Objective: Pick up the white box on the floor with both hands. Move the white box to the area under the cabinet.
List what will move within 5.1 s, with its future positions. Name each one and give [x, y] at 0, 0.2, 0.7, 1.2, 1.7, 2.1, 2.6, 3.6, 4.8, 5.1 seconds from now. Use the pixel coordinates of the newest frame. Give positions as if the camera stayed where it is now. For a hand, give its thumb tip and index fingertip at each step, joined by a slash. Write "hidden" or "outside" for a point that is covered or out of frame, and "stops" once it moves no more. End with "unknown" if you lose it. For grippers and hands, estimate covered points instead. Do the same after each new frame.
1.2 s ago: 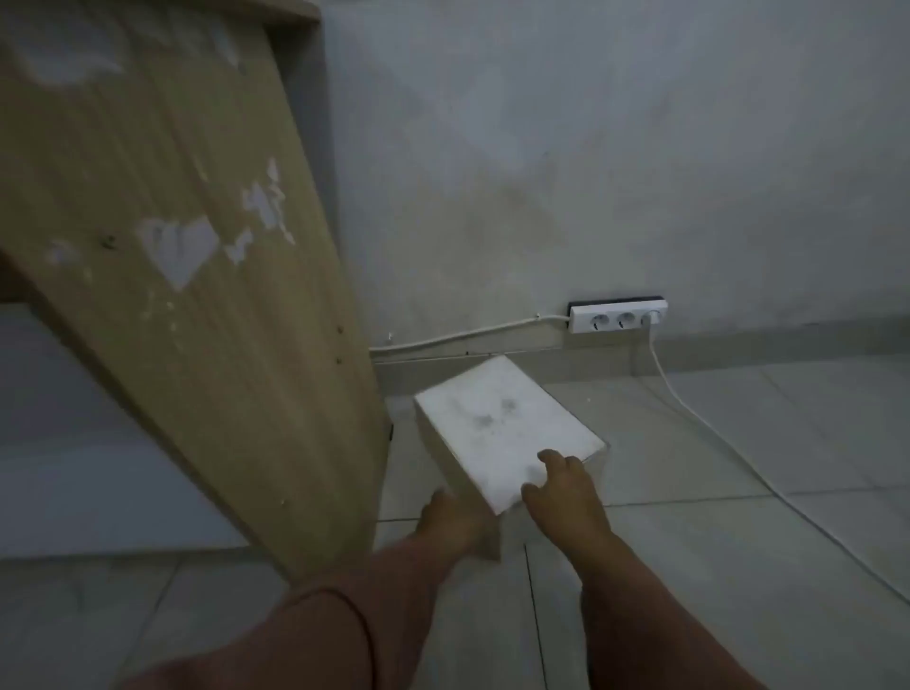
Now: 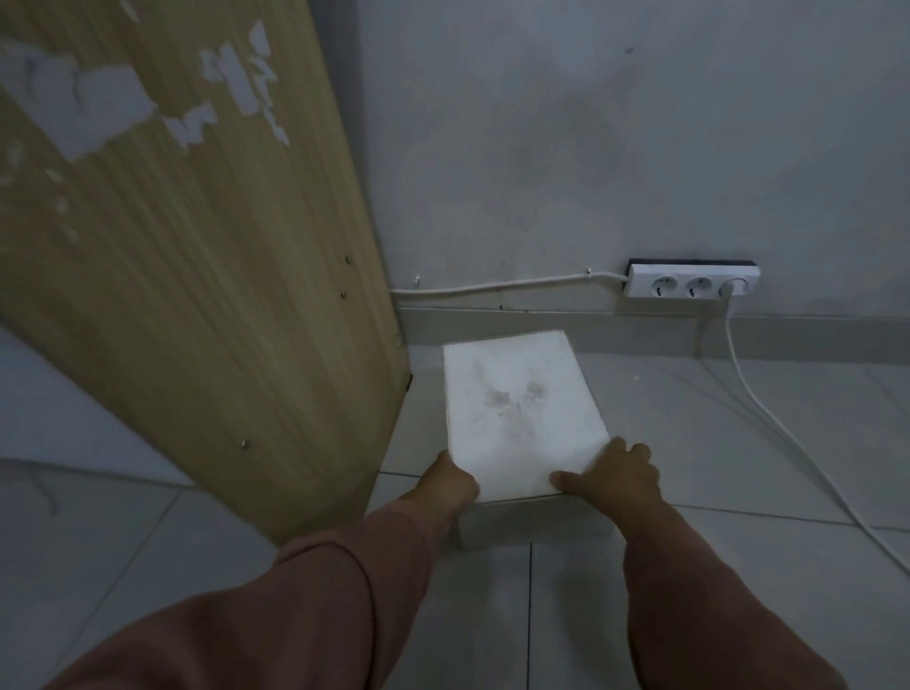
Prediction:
white box: [520, 417] [512, 436] [470, 500] [469, 491] [460, 471] [448, 495] [313, 685] outside outside [46, 687]
left hand: [475, 486]/[475, 463] [456, 507]/[457, 486] [380, 576]/[391, 549] [392, 527]/[404, 544] [386, 487]/[405, 527] [354, 511]/[395, 539] [197, 685]/outside outside outside outside
right hand: [550, 475]/[616, 450] [531, 503]/[600, 485] [490, 572]/[571, 561] [542, 528]/[545, 539] [540, 502]/[542, 502] [536, 549]/[543, 533] outside outside outside outside

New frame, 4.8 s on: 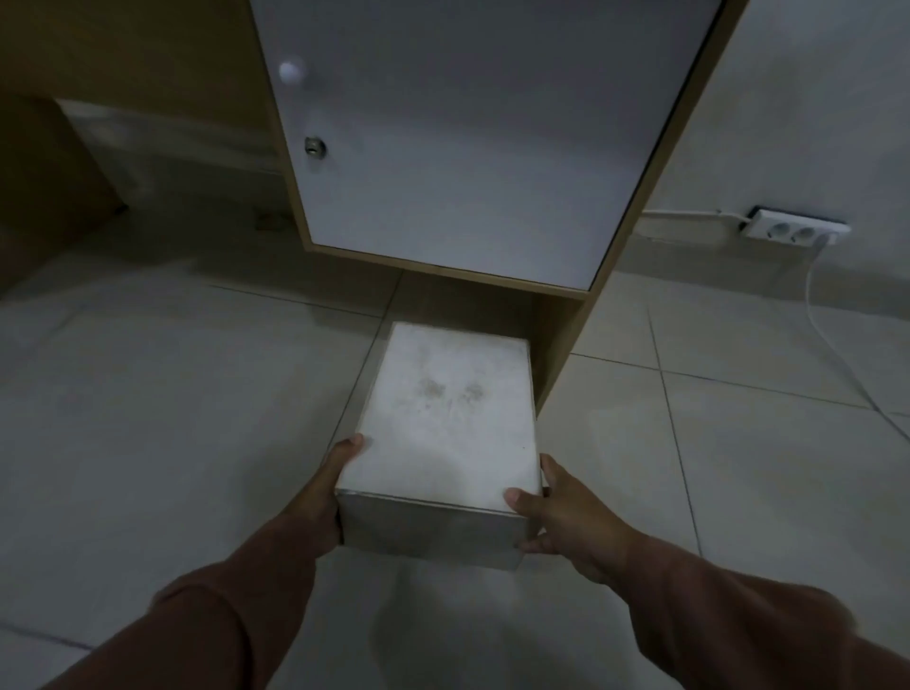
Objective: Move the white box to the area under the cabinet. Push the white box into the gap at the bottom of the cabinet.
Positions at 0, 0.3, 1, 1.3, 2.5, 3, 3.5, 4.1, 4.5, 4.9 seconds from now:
white box: [449, 415] [460, 419] [454, 403] [443, 388] [476, 353] [479, 347] [486, 335] [488, 323] [486, 315] [488, 314]
left hand: [363, 437]/[388, 450] [380, 437]/[401, 457] [382, 416]/[362, 417] [404, 416]/[332, 406] [445, 470]/[422, 414] [450, 457]/[432, 390] [449, 447]/[444, 383] [453, 424]/[449, 365] [456, 413]/[451, 355] [459, 414]/[451, 358]
right hand: [502, 491]/[511, 461] [504, 492]/[519, 460] [487, 502]/[506, 442] [482, 484]/[494, 427] [522, 460]/[497, 431] [517, 456]/[505, 417] [526, 444]/[524, 405] [520, 428]/[524, 388] [518, 418]/[523, 380] [516, 422]/[521, 383]

